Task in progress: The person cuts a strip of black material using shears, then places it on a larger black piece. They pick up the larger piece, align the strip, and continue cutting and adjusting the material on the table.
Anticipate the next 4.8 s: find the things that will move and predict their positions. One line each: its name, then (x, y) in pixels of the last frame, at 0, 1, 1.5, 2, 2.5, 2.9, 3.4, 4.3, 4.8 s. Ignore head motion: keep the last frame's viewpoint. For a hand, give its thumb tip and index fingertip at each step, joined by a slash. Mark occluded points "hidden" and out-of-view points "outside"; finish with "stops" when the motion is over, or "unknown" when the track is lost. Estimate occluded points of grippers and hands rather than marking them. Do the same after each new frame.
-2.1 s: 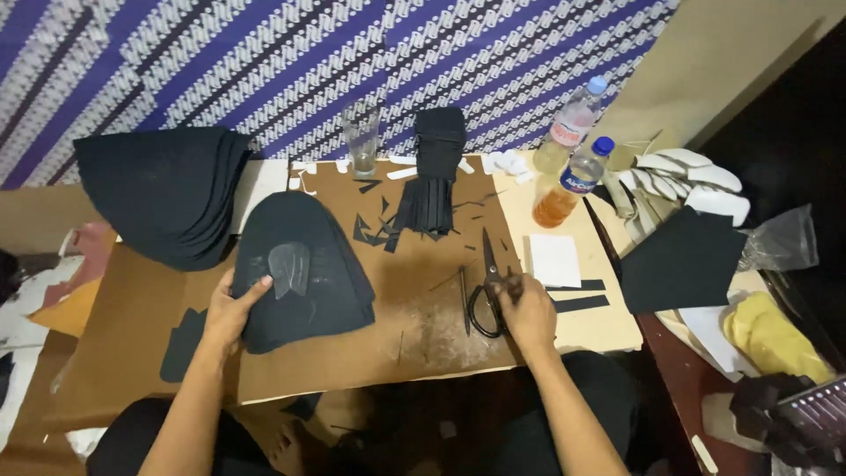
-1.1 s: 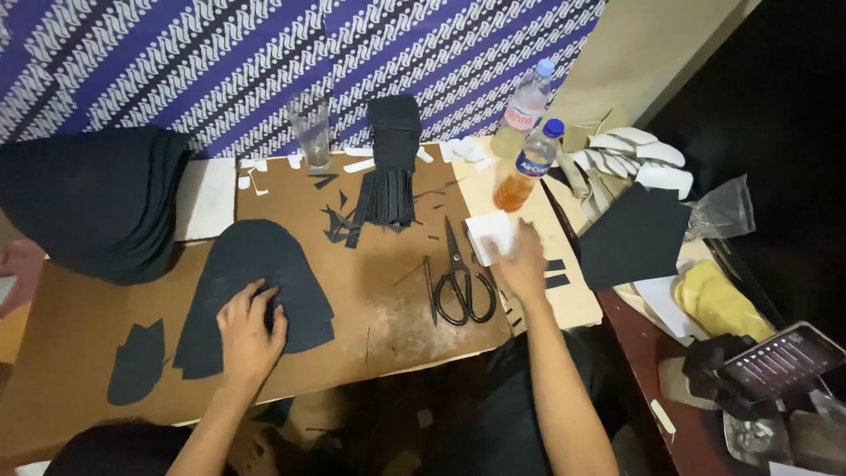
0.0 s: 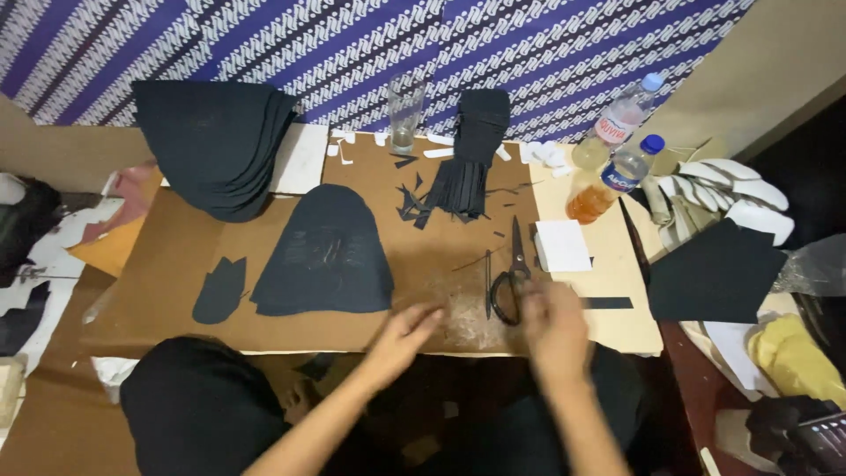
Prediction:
black metal shears: (518, 271) (508, 283) (463, 268) (499, 266) (447, 392) (447, 397) (449, 403) (453, 407) (451, 411)
black strip of material: hidden (402, 290) (410, 274) (412, 263) (428, 266) (437, 286) (442, 291) (448, 295) (450, 309)
left hand: (439, 311)/(446, 307) (398, 301)/(376, 250) (412, 304)/(408, 269) (414, 303)/(411, 273) (425, 317)/(431, 276) (437, 346)/(443, 302) (441, 353)/(449, 307) (446, 356)/(453, 309) (443, 354)/(448, 303)
right hand: (531, 295)/(531, 287) (499, 308)/(514, 302) (450, 283)/(478, 278) (490, 283)/(506, 285) (437, 418)/(426, 406) (436, 431)/(421, 420) (437, 443)/(425, 429) (438, 447)/(444, 398) (432, 443)/(429, 440)

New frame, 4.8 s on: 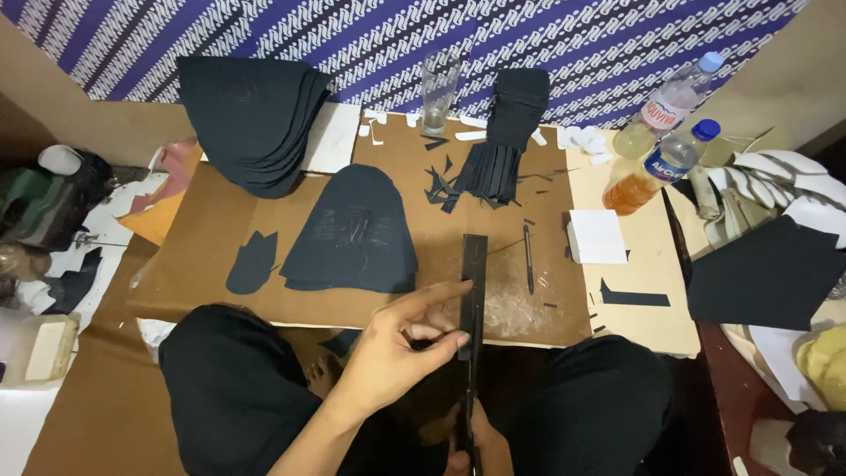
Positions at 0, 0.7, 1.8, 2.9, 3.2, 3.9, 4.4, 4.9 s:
black metal shears: (469, 397) (475, 396) (485, 347) (500, 304) (500, 292) (481, 322) (468, 324) (473, 314)
black strip of material: (473, 294) (479, 297) (488, 281) (495, 281) (492, 274) (453, 252) (431, 278) (428, 283)
left hand: (463, 337)/(471, 287) (469, 338)/(474, 290) (483, 300)/(485, 243) (489, 281)/(494, 240) (489, 273)/(493, 235) (457, 250)/(463, 255) (445, 265)/(446, 270) (442, 266)/(443, 277)
right hand: (448, 426)/(445, 422) (460, 437)/(454, 397) (465, 391)/(454, 384) (474, 338)/(467, 350) (474, 328)/(469, 358) (478, 344)/(469, 356) (453, 363)/(458, 368) (456, 345)/(465, 366)

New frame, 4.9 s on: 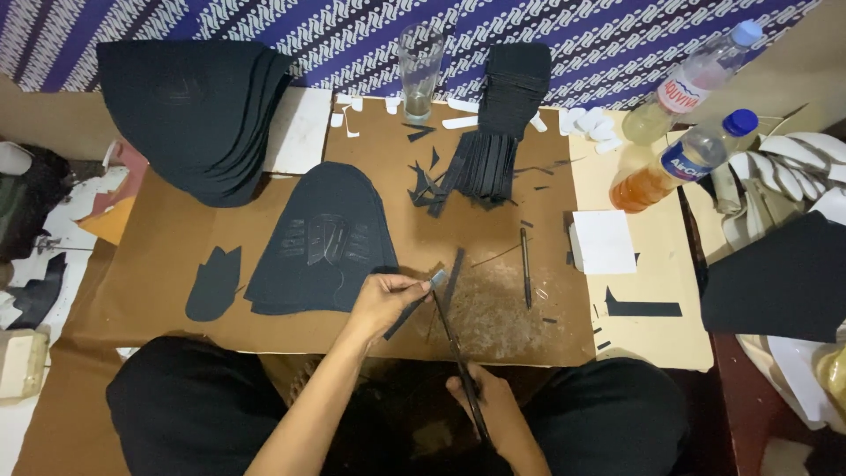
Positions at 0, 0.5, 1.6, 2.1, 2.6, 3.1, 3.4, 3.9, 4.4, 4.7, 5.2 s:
black metal shears: (461, 366) (488, 309) (474, 270) (485, 274) (485, 274) (485, 274) (485, 274) (485, 274) (485, 274) (485, 274) hidden
large black piece with tulip-shaped patch: (325, 242) (325, 242) (325, 242) (325, 242) (334, 243) (349, 261) (376, 304) (392, 322) (392, 328) (422, 328) (430, 248)
small black tab: hidden hidden hidden (432, 277) (431, 278) (440, 287) (433, 311) (442, 326) (443, 334) (480, 320) (475, 334)
left hand: (429, 284)/(430, 296) (413, 307)/(418, 308) (420, 266)/(420, 261) (368, 249)/(367, 227) (325, 238)/(279, 212) (336, 253)/(312, 222) (358, 306)/(347, 251) (369, 331)/(371, 278) (365, 340)/(363, 279) (341, 299)/(303, 329) (388, 298)/(406, 262)
right hand: (446, 373)/(457, 393) (482, 331)/(497, 328) (472, 276)/(488, 264) (434, 288)/(439, 268) (437, 291)/(448, 271) (444, 294)/(450, 284) (445, 318)/(451, 314) (450, 331)/(458, 332) (457, 344)/(465, 337) (489, 326)/(497, 322) (487, 340)/(511, 302)

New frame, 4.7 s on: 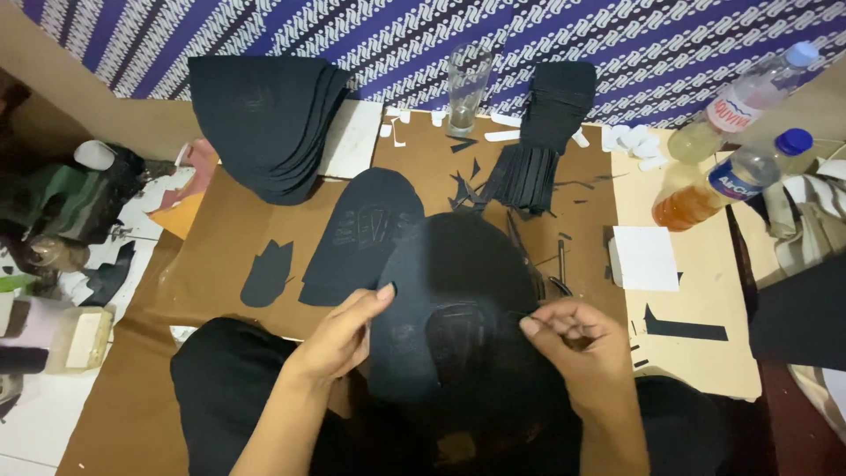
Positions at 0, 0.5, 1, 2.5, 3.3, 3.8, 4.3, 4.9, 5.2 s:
large black piece with tulip-shaped patch: (459, 324) (472, 246) (485, 242) (486, 261) (466, 269) (449, 275) (404, 240) (345, 235) (426, 277)
small black tab: (517, 319) (512, 330) (477, 319) (476, 342) (455, 329) hidden hidden hidden hidden
left hand: (385, 291)/(349, 316) (432, 289)/(449, 258) (441, 301)/(452, 264) (460, 344)/(452, 298) (439, 326)/(419, 280) (446, 329)/(424, 302) (347, 276)/(356, 250) (332, 256)/(326, 247) (393, 293)/(382, 286)
right hand: (525, 325)/(534, 321) (523, 336)/(549, 301) (490, 330)/(491, 325) (490, 352)/(494, 346) (475, 355)/(491, 308) (462, 331)/(488, 312) (445, 266)/(483, 210) (457, 309)/(451, 296) (503, 252)/(497, 245)

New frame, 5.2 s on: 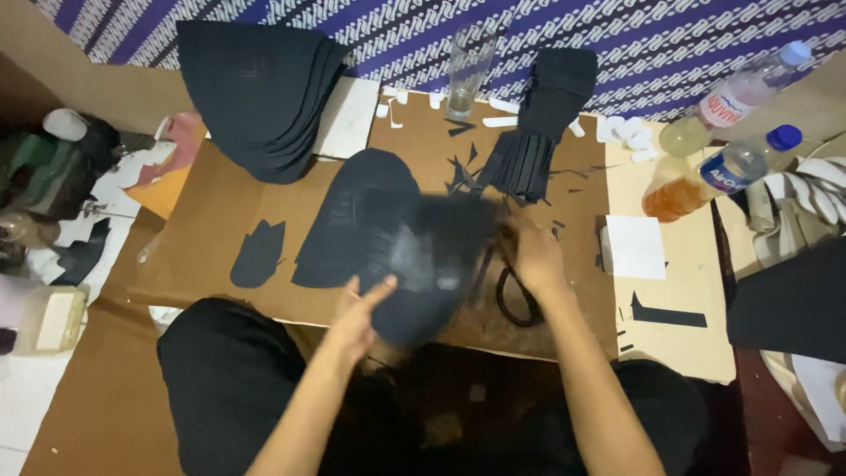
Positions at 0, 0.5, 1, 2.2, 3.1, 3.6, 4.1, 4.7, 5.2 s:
black metal shears: (513, 275) (513, 275) (513, 275) (513, 275) (513, 275) (516, 253) (526, 267) (542, 367) (535, 360)
large black piece with tulip-shaped patch: (423, 264) (429, 294) stops
black strip of material: (460, 279) (500, 242) stops
narrow black strip: hidden hidden hidden hidden (472, 277) (463, 272) (455, 288) (464, 282) (485, 290)
left hand: (390, 280)/(378, 272) (415, 325)/(401, 289) (434, 351)/(444, 322) (444, 347)/(451, 315) (476, 288)/(481, 283) (461, 288)/(465, 276) (453, 299)/(455, 294) (455, 287)/(459, 293) (475, 291)/(480, 304)
right hand: (499, 242)/(494, 235) (464, 309)/(474, 312) (445, 314)/(474, 315) (475, 299)/(487, 309) (495, 307)/(496, 312) (493, 245)/(507, 248) (524, 305)/(540, 294) (525, 379)/(527, 377) (529, 389)/(531, 388)

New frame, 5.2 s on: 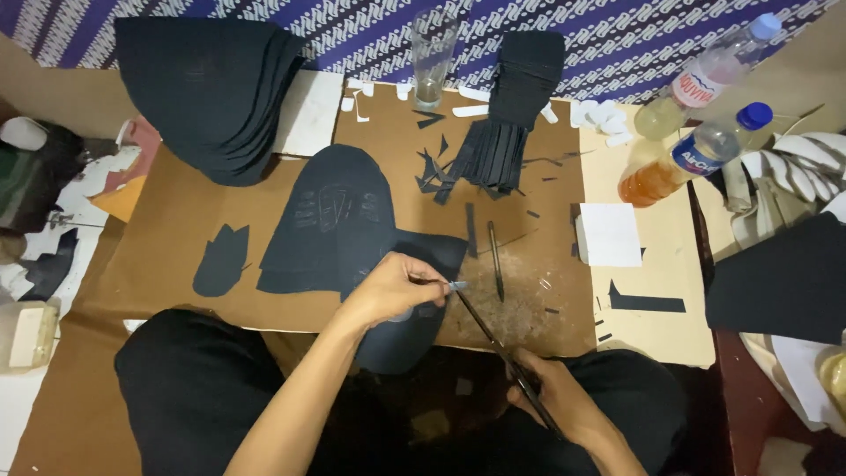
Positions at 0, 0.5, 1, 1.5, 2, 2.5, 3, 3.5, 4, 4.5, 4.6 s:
black metal shears: (506, 357) (521, 357) (519, 356) (558, 292) (548, 272) stops
narrow black strip: (455, 287) (472, 286) (472, 286) (472, 286) (472, 286) (476, 279) (480, 271) (426, 303) stops
left hand: (442, 289)/(448, 302) (463, 289)/(468, 294) (463, 290)/(465, 300) (458, 319)/(460, 316) (453, 360)/(453, 362) (492, 337)/(492, 338) (458, 345)/(468, 334) (411, 310)/(412, 300) (421, 303)/(427, 299) stops
right hand: (504, 385)/(507, 384) (517, 378)/(525, 388) (520, 382)/(524, 387) (548, 321)/(567, 301) (492, 285)/(503, 274) (490, 263)/(497, 259) (483, 279)/(487, 271) (442, 309)/(438, 297) (464, 292)/(458, 281) (478, 286)/(479, 274) (457, 293)/(456, 282)

